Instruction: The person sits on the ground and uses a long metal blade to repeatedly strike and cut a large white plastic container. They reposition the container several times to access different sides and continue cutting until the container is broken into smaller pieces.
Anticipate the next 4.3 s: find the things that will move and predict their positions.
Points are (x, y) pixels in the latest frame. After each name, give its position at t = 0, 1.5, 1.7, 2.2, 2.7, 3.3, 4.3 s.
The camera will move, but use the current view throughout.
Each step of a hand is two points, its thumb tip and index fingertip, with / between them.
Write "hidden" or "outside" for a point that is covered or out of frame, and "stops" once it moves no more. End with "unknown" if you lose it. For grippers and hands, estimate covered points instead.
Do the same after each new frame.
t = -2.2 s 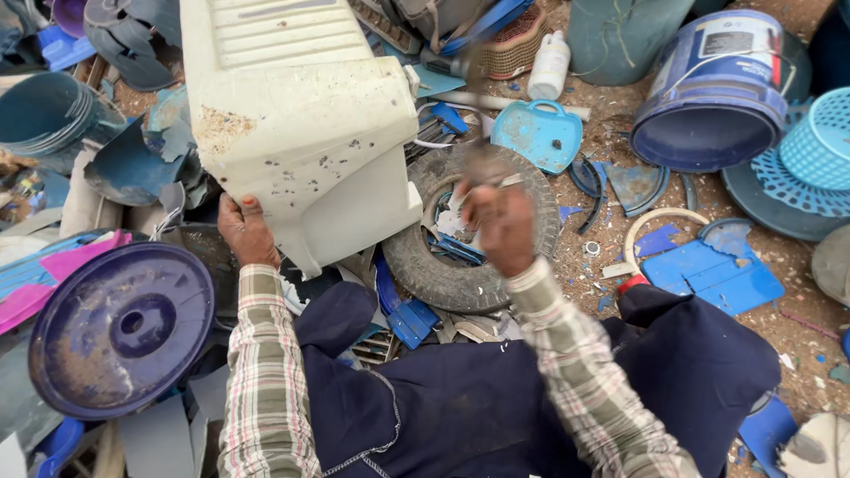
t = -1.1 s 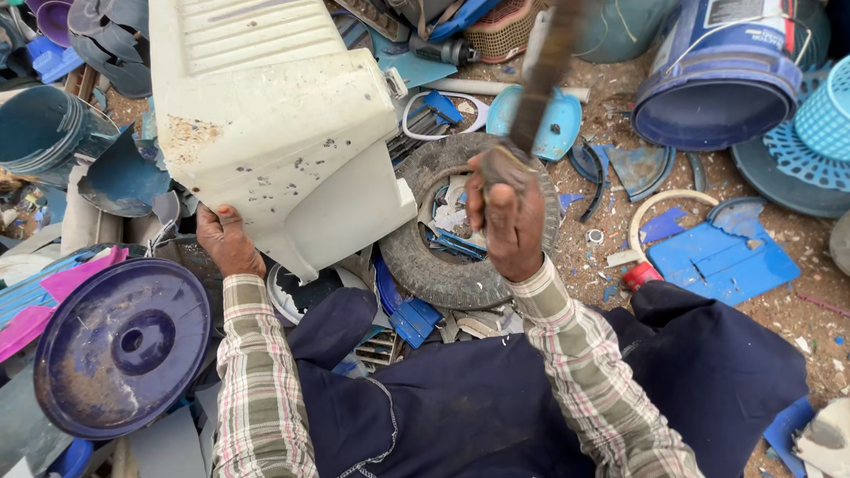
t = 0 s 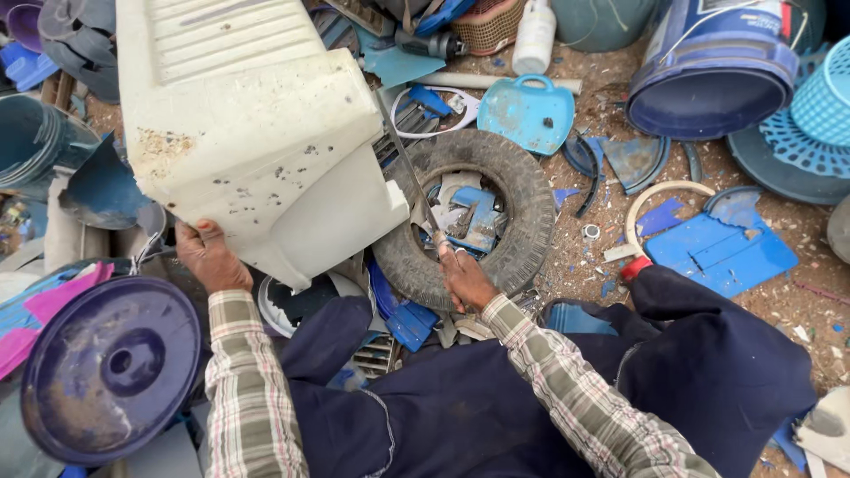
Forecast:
large white plastic container: (255, 133) (251, 171) (254, 164) (262, 147) (269, 131) (294, 110) (354, 59)
long metal blade: (412, 179) (441, 231) (441, 231) (441, 231) (441, 231) (418, 215) (548, 147)
small shiny metal piece: hidden (486, 134) (595, 170) outside hidden hidden hidden
left hand: (200, 218)/(205, 206) (184, 268)/(149, 262) unknown
right hand: (448, 253)/(452, 272) (489, 120)/(489, 127) (611, 152)/(601, 156) outside outside (472, 257)/(485, 244) (547, 274)/(552, 274)

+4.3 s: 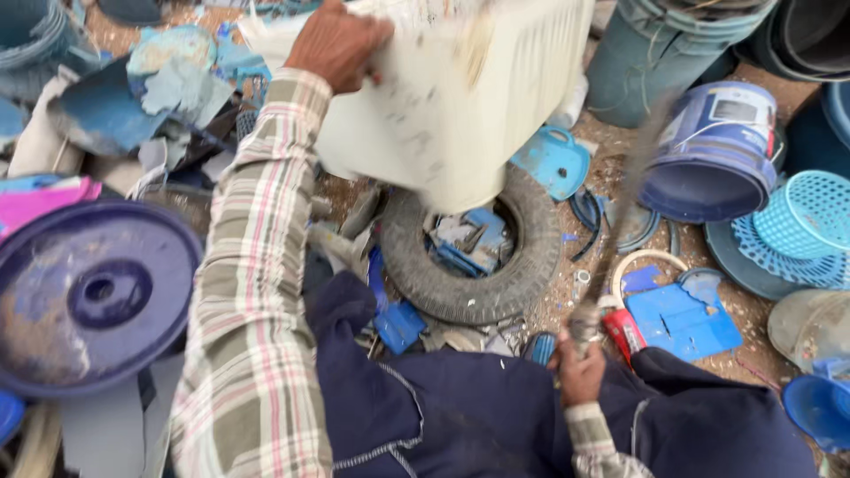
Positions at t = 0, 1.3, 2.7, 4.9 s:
large white plastic container: (445, 86) (379, 134) (373, 142) (332, 81)
long metal blade: (624, 219) (579, 166) (493, 314) (641, 298)
left hand: (370, 66)/(380, 45) (360, 218)/(362, 165) (389, 183)/(373, 167) (252, 24)/(233, 17)
right hand: (562, 332)/(564, 333) (564, 229)/(575, 222) (509, 411)/(512, 414) (524, 260)/(539, 258)

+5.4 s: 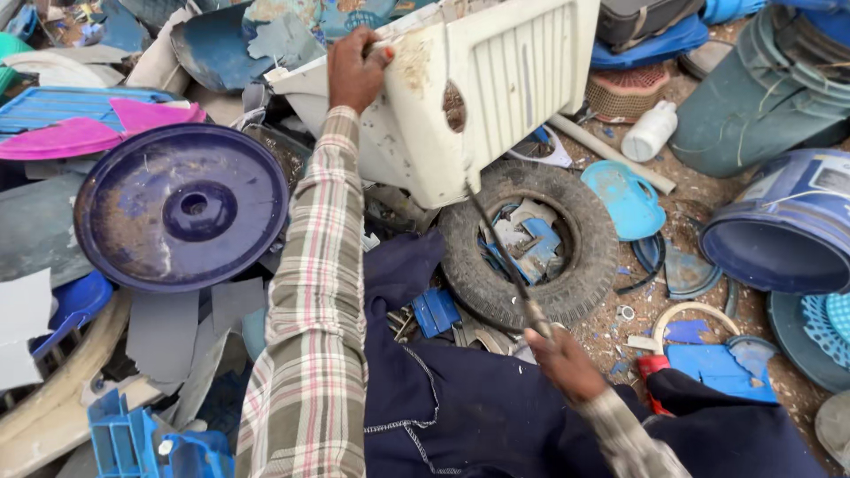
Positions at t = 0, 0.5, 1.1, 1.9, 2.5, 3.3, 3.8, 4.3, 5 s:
large white plastic container: (445, 93) (475, 106) (529, 124) (520, 188) (460, 180) (388, 100) (409, 94) (430, 88) (450, 66)
long metal blade: (502, 252) (648, 291) (697, 296) (630, 346) (648, 251) (612, 267) (629, 219) (578, 219) (639, 191)
left hand: (384, 45)/(375, 41) (603, 67)/(579, 50) (446, 172)/(423, 160) (497, 386)/(481, 338) (531, 351)/(515, 308) (412, 113)/(408, 98) unknown
right hand: (531, 340)/(538, 350) (589, 416)/(591, 430) (609, 390)/(604, 409) (585, 402)/(579, 410) (607, 342)/(604, 360) (577, 366)/(572, 381) (575, 373)/(570, 360) (569, 328)/(576, 346) (607, 295)/(602, 304)

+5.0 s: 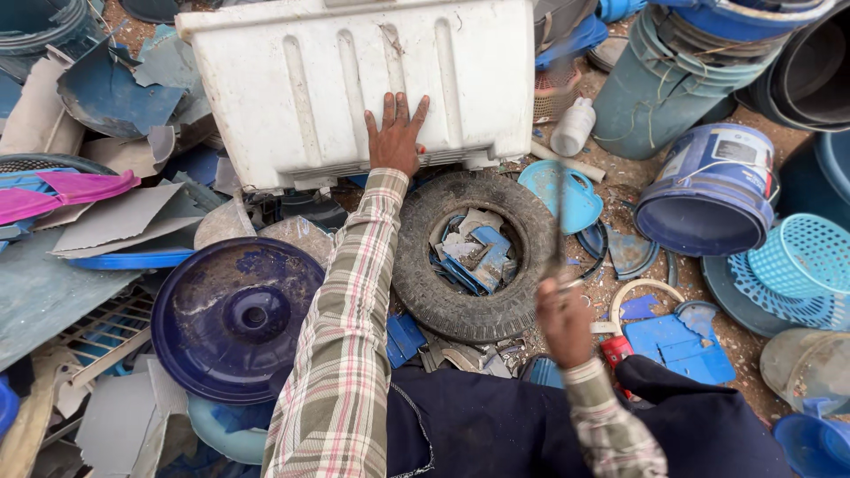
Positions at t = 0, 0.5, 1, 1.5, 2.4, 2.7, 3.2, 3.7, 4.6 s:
large white plastic container: (365, 90) (365, 79) (378, 114) (393, 132) (409, 142) (432, 148) (427, 151) stops
long metal blade: (559, 186) (562, 176) (552, 152) (542, 126) (552, 158) (568, 175) (565, 188) (587, 183) (811, 284)
left hand: (420, 147)/(425, 99) (436, 140)/(431, 92) (438, 185)/(437, 141) (452, 202)/(456, 159) (460, 143)/(445, 102) (498, 150)/(471, 143) (492, 165)/(463, 162) (502, 148)/(468, 153) (508, 153)/(478, 156)
right hand: (549, 287)/(548, 296) (510, 288)/(521, 295) (804, 141)/(789, 136) (532, 208)/(541, 232) (529, 252)/(538, 254) (542, 265)/(553, 268) (541, 273)/(552, 280) (559, 285)/(567, 298) (663, 462)/(673, 450)

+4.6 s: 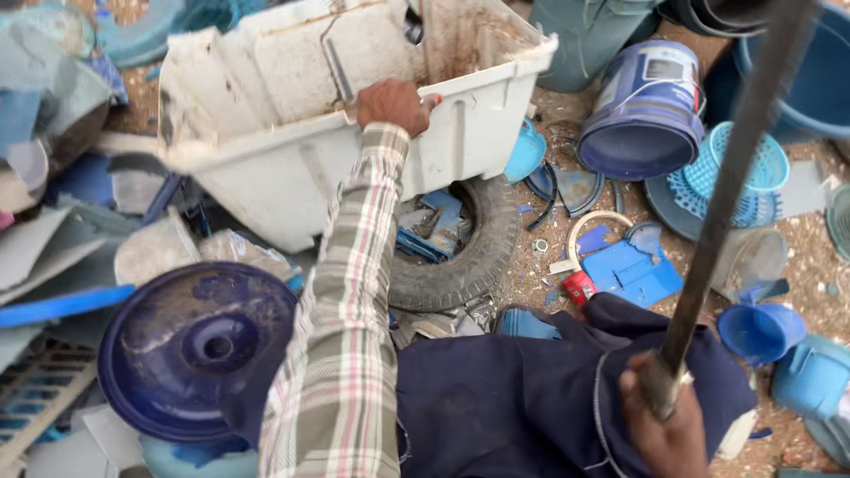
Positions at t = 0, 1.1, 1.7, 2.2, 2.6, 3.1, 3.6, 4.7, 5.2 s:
large white plastic container: (352, 113) (357, 115) (362, 110) (361, 108) (359, 110) (359, 105) (362, 102) (324, 87) (302, 84)
long metal blade: (730, 186) (500, 164) (493, 198) (488, 228) (502, 217) (745, 196) (491, 219) (530, 285) (591, 229)
left hand: (435, 98)/(404, 106) (425, 123)/(405, 117) (410, 145)/(399, 138) (402, 154)/(395, 145) (412, 149)/(395, 144) (415, 148)/(397, 136) (405, 133)/(394, 123) (351, 50)/(329, 24) outside
right hand: (618, 374)/(626, 361) (499, 233)/(518, 241) (473, 240)/(483, 254) (467, 255)/(477, 261) (494, 291)/(497, 298) (603, 190)/(612, 177) (492, 263)/(496, 279) (555, 400)/(561, 372) (569, 366)/(570, 357)

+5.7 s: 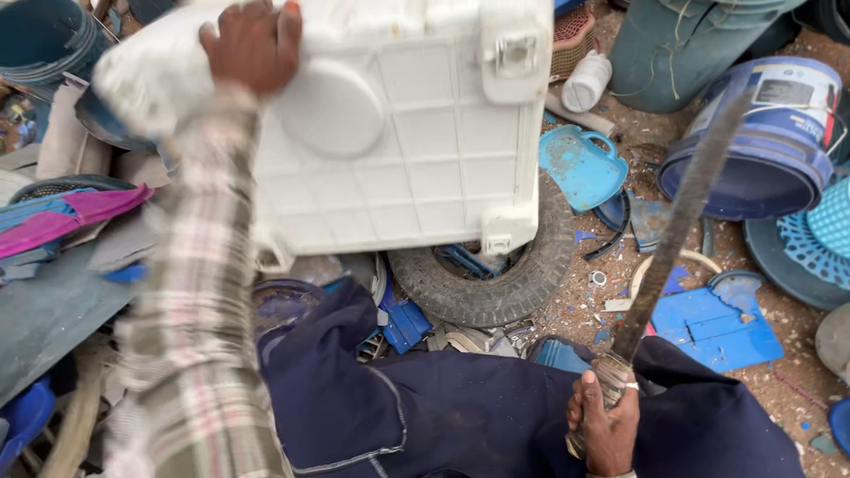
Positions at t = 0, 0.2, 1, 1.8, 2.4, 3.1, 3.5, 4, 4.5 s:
large white plastic container: (364, 123) (363, 128) (368, 135) (376, 127) (374, 111) (378, 121) (368, 128) (382, 129) (386, 71)
long metal blade: (677, 232) (631, 226) (543, 54) (549, 97) (553, 16) (647, 18) (543, 63) (574, 154) (557, 192)
right hand: (585, 371)/(594, 367) (569, 368)/(568, 369) (540, 152)/(564, 141) (560, 186)/(578, 182) (545, 138)/(565, 153) (604, 168)/(609, 150) (591, 126)/(609, 92) (557, 288)/(580, 287) (550, 305)/(571, 315)

